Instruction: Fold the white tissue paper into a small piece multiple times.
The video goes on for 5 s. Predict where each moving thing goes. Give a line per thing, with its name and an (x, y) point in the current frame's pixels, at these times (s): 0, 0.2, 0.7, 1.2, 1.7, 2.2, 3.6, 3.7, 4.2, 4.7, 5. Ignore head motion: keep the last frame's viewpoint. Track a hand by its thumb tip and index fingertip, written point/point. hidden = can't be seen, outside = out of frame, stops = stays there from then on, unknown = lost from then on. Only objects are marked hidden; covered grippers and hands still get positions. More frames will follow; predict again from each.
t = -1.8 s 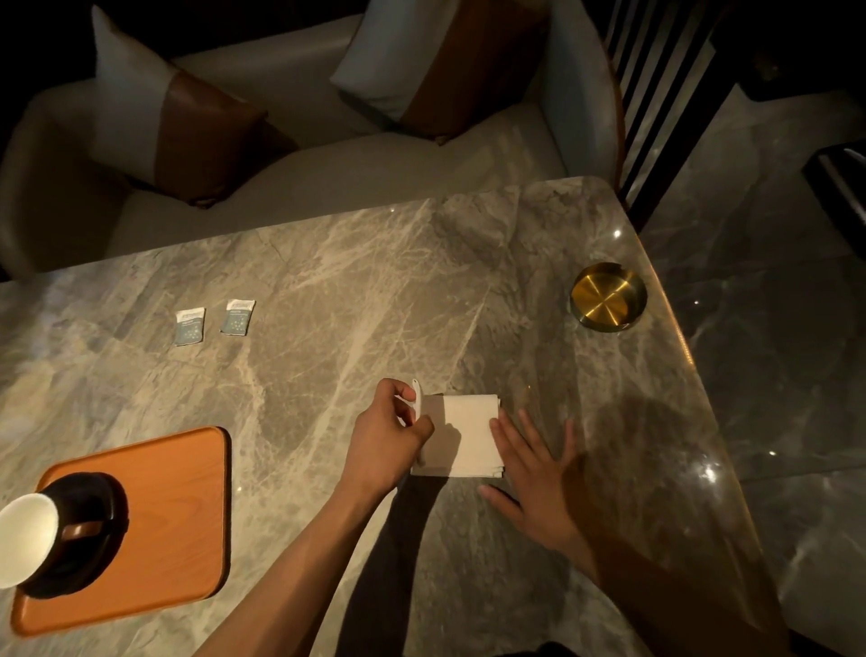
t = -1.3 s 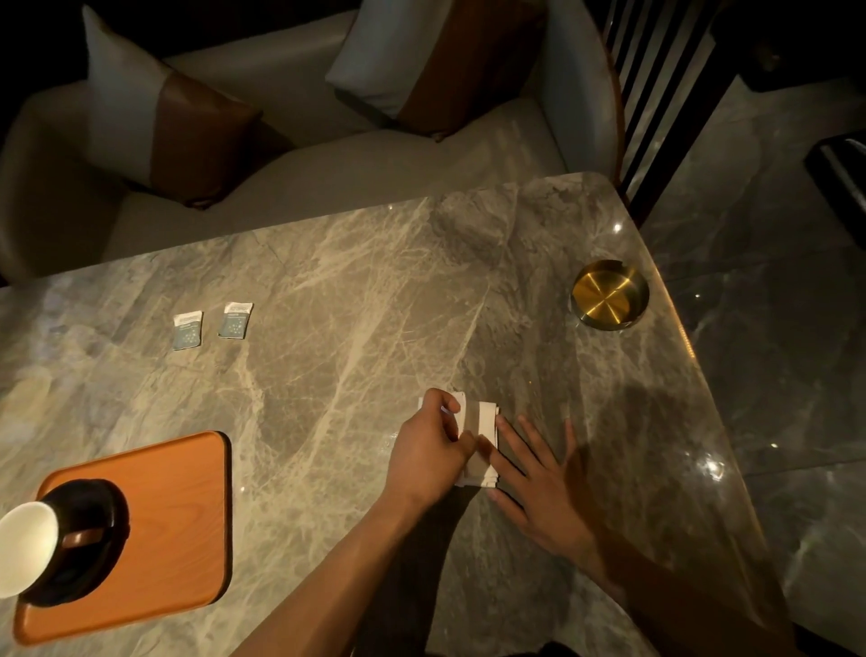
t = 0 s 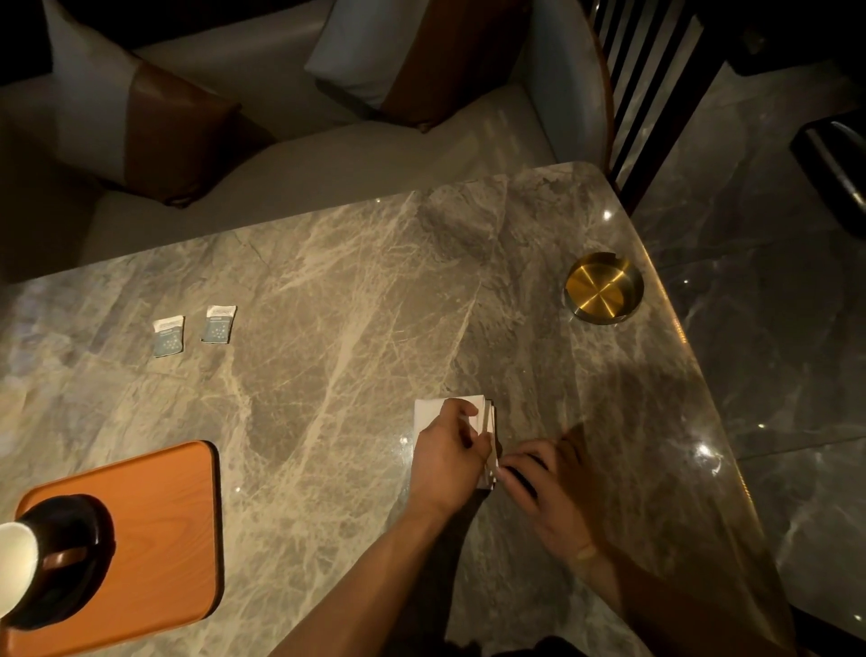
white tissue paper: (453, 436) (451, 438) (448, 435) (449, 439) (447, 437) (446, 438) (431, 454) (437, 454) (438, 456) (452, 457) (460, 470)
left hand: (481, 433)/(475, 414) (467, 432)/(463, 415) (481, 433)/(464, 438) (475, 436)/(465, 443) (481, 440)/(473, 452) (476, 456)/(471, 454) (457, 523)/(459, 471) (434, 495)/(425, 445) (437, 486)/(421, 435) (424, 466)/(399, 446) (432, 483)/(421, 469)
right hand: (501, 466)/(502, 458) (491, 462)/(491, 467) (490, 474)/(491, 474) (483, 480)/(486, 485) (482, 483)/(484, 485) (486, 477)/(487, 475) (437, 447)/(419, 402) (434, 444)/(418, 401) (429, 445)/(414, 401) (456, 449)/(435, 372) (467, 463)/(463, 425)

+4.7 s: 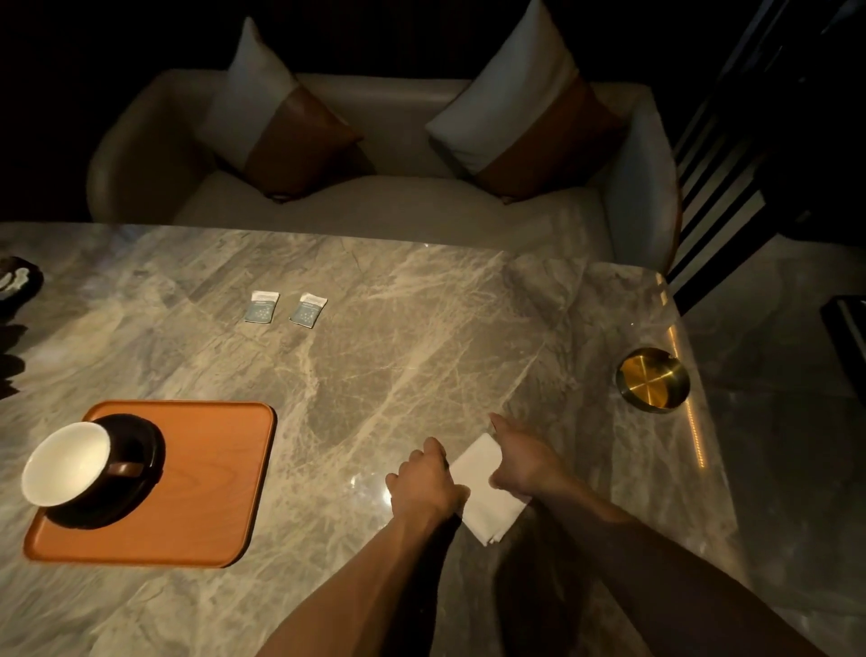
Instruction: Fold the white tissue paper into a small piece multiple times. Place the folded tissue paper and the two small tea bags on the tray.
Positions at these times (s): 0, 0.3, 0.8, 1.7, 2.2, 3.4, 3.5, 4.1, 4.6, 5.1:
white tissue paper: (487, 488) (493, 497) (473, 524) (291, 489) (206, 479) (231, 510) stops
left hand: (462, 487)/(443, 463) (469, 504)/(461, 489) (448, 528)/(445, 511) (211, 513)/(218, 476) (138, 500)/(139, 465) (180, 532)/(175, 475) (176, 540)/(177, 481) (167, 550)/(180, 495) (165, 560)/(176, 501) (148, 557)/(178, 504)
right hand: (492, 481)/(489, 407) (503, 496)/(506, 461) (499, 531)/(498, 501) (286, 479)/(287, 477) (177, 520)/(203, 465) (213, 535)/(260, 483) (212, 540)/(259, 475) (189, 539)/(252, 479) (186, 547)/(249, 477) (210, 544)/(252, 478)

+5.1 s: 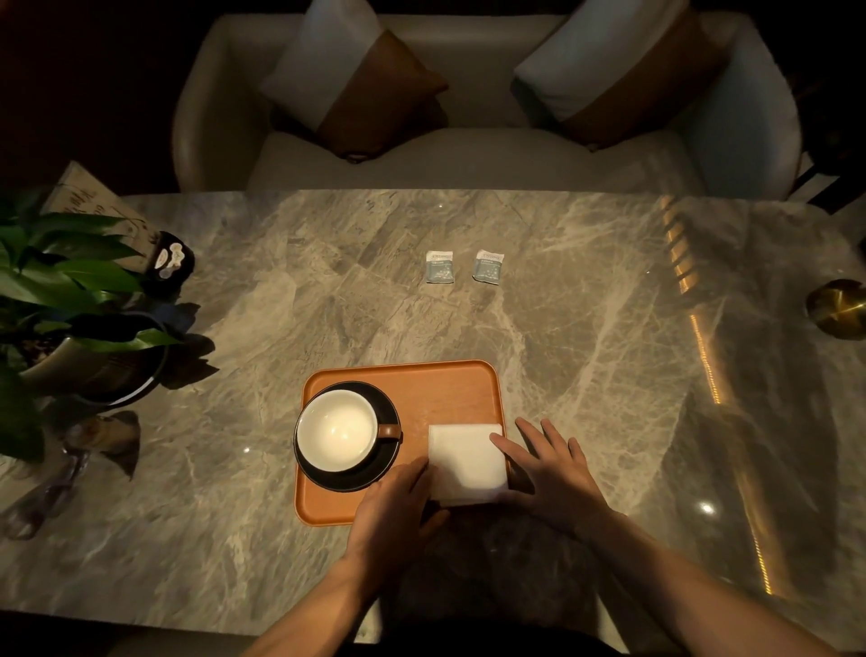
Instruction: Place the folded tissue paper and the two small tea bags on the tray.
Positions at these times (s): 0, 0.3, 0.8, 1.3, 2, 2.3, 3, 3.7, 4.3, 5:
small gray-green tea bag: (440, 267) (440, 267) (440, 267) (440, 267) (440, 265) (440, 264) (424, 281) (409, 349) (432, 386) (433, 382)
small gray-green tea bag: (489, 267) (489, 267) (489, 267) (489, 267) (486, 265) (487, 265) (505, 283) (494, 353) (475, 391) (470, 386)
left hand: (446, 509)/(433, 461) (445, 472)/(440, 445) (422, 338)/(419, 313) (409, 290)/(407, 270) (447, 269)/(438, 252) (447, 269)/(435, 255) (418, 284)/(418, 280) (404, 344)/(403, 340) (418, 374)/(430, 372) (434, 395)/(428, 368)
right hand: (493, 493)/(497, 432) (500, 458)/(501, 417) (532, 356)/(536, 343) (532, 289)/(535, 277) (479, 269)/(488, 249) (478, 268)/(493, 249) (511, 288)/(511, 276) (499, 350)/(500, 345) (477, 379)/(478, 370) (472, 423)/(478, 384)

